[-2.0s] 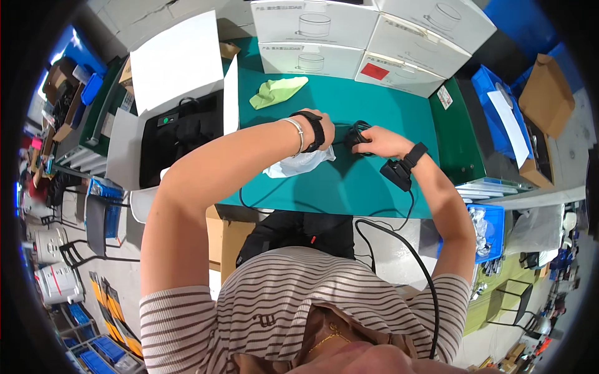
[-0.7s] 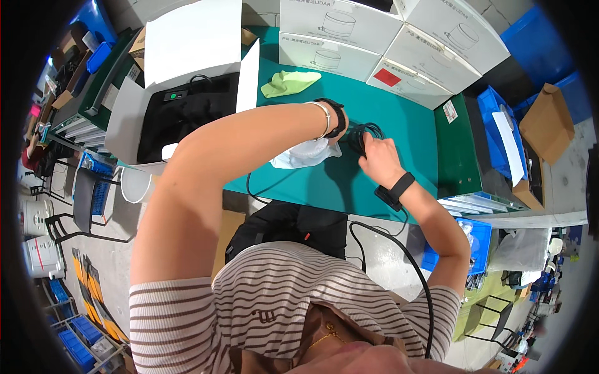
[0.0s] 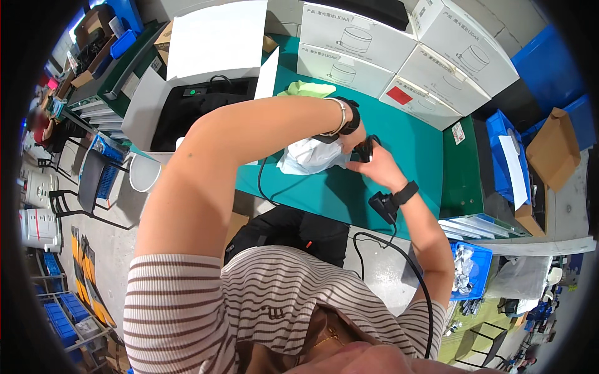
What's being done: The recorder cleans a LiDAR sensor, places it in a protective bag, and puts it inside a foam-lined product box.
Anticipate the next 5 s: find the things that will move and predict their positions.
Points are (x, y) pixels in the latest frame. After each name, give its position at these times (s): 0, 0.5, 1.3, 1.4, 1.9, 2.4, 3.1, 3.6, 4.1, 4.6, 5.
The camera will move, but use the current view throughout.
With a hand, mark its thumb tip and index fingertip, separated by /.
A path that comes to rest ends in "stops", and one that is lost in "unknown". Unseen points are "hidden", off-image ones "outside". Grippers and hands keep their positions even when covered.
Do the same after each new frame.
LiDAR sensor in white protective bag: (315, 153) (311, 147) (301, 143) (300, 146) (304, 169) (123, 91) (142, 97) (144, 100) (158, 94) (173, 103) (164, 103)
coiled black sensor cable: (366, 148) (357, 140) (341, 145) (341, 146) (356, 160) (201, 45) (202, 85) (201, 99) (219, 88) (221, 100) (210, 124)
left hand: (337, 152)/(339, 145) (338, 133)/(320, 123) (298, 186)/(281, 145) (301, 176)/(285, 144) (316, 198)/(305, 151) (192, 118)/(177, 72) (182, 135)/(173, 98) (183, 144)/(185, 96) (168, 141)/(191, 109) (179, 142)/(203, 114) (180, 145)/(199, 112)
right hand: (353, 158)/(363, 143) (341, 155)/(349, 141) (332, 165)/(330, 137) (331, 169)/(329, 143) (335, 193)/(348, 163) (226, 89)/(237, 58) (209, 118)/(216, 108) (214, 128)/(211, 119) (231, 120)/(224, 97) (233, 141)/(230, 121) (229, 153)/(221, 151)

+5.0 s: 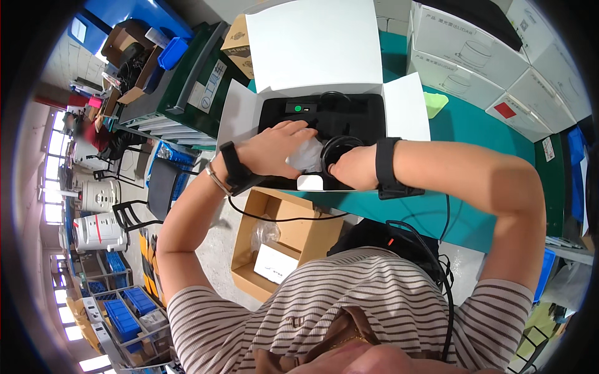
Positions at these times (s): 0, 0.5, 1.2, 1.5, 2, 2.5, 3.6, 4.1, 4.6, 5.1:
coiled black sensor cable: (339, 153) (336, 161) (349, 163) (358, 165) (358, 165) (358, 165) hidden hidden hidden hidden
black foam cover pad: (477, 16) (477, 16) (477, 16) (477, 16) (477, 16) (468, 5) (319, 146) (305, 145) (315, 137) (310, 139)
left hand: (292, 170)/(311, 131) (328, 157)/(342, 128) (324, 169)/(343, 138) (328, 168)/(336, 143) (308, 199)/(307, 154) (323, 190)/(319, 166) (339, 213)/(339, 183) (313, 205)/(311, 187) (293, 169)/(282, 140) (233, 170)/(202, 152)
right hand: (353, 178)/(339, 172) (358, 171)/(352, 161) (376, 161)/(365, 154) (384, 161)/(364, 155) (486, 144)/(481, 133) (494, 42)/(497, 11) (390, 150)/(362, 130) (367, 170)/(347, 146) (360, 153)/(334, 111) (345, 143)/(328, 107)

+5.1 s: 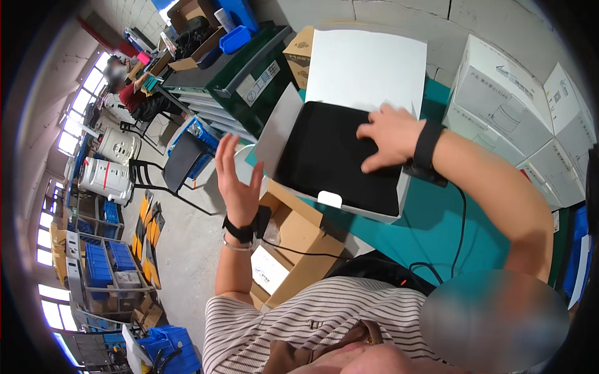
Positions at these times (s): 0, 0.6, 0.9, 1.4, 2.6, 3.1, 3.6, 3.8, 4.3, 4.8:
white LiDAR product box: (341, 157) (349, 159) (349, 160) (347, 169) (345, 158) (347, 159) (347, 159) (346, 160) (348, 156) (347, 162)
left hand: (263, 164)/(241, 137) (318, 185)/(317, 154) (323, 192)/(317, 157) (324, 218)/(329, 194) (332, 209)/(325, 200) (336, 208)/(329, 193) (341, 204)/(335, 191) (337, 204)/(329, 187) (338, 204)/(335, 184) (342, 202)/(337, 189)
right hand: (370, 170)/(363, 134) (374, 124)/(377, 106) (396, 141)/(420, 108) (405, 151)/(402, 120) (385, 204)/(362, 194) unknown

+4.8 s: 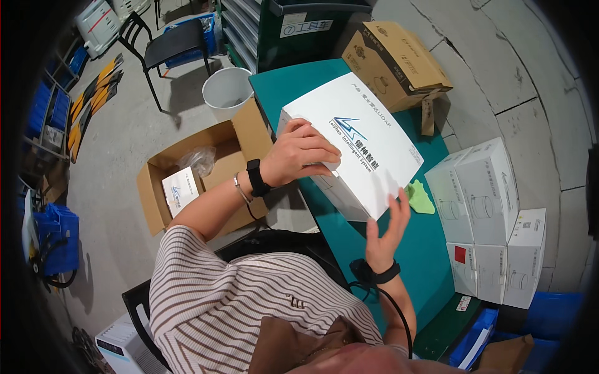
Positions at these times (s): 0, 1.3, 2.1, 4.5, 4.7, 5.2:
white LiDAR product box: (351, 145) (431, 139) (511, 184) hidden hidden hidden
white LiDAR product box with tape: (183, 191) (183, 191) (183, 191) (203, 189) (204, 182) (209, 175)
left hand: (329, 176)/(334, 162) (368, 160)/(374, 122) (496, 166)/(492, 136) (202, 200)/(194, 207) (199, 190)/(192, 199) (204, 186)/(198, 188)
right hand: (369, 218)/(389, 195) (459, 257)/(478, 226) (513, 232)/(534, 237) (299, 136)/(300, 95) stops

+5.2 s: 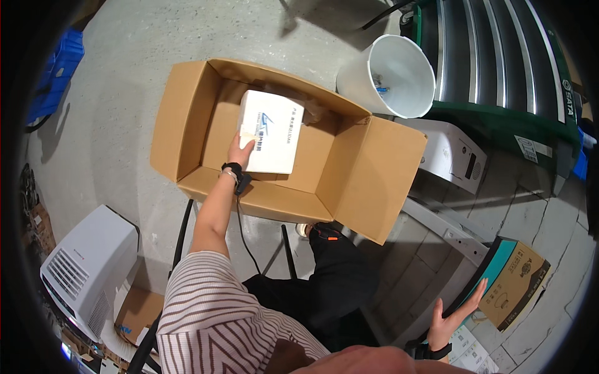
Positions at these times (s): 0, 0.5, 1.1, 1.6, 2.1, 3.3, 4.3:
white LiDAR product box with tape: (271, 132) (284, 130) (282, 130) (264, 141) (275, 146) (403, 370) outside
left hand: (255, 142)/(244, 132) (295, 158)/(274, 126) (286, 155)/(263, 121) (257, 144)/(247, 142) (262, 152)/(268, 149) outside/(365, 361) outside
right hand: (444, 301)/(483, 281) (438, 297)/(481, 275) (434, 292)/(478, 272) (434, 284)/(478, 265) unknown

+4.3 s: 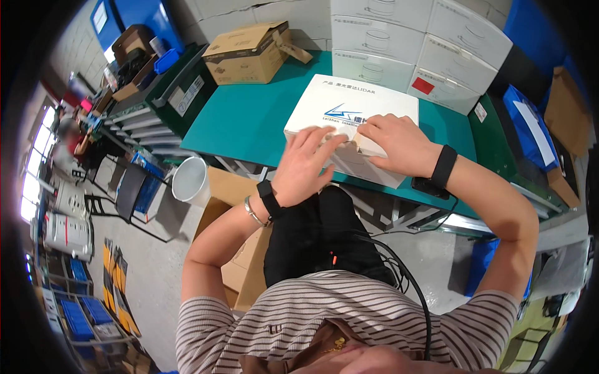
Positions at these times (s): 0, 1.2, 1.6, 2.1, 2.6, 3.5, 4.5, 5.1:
dark gray foam cover pad: hidden (361, 116) (361, 116) (361, 116) (368, 120) (363, 89) (453, 0) outside
left hand: (325, 167)/(344, 137) (316, 160)/(326, 147) (314, 165)/(320, 159) (306, 150)/(307, 142) (294, 138)/(314, 117) (277, 132)/(261, 108) stops
right hand: (374, 158)/(364, 133) (445, 59)/(436, 25) (400, 90)/(400, 66) (405, 158)/(407, 143) (396, 157)/(405, 133) (400, 132)/(408, 115) (478, 18)/(489, 15) (385, 142)/(370, 127)

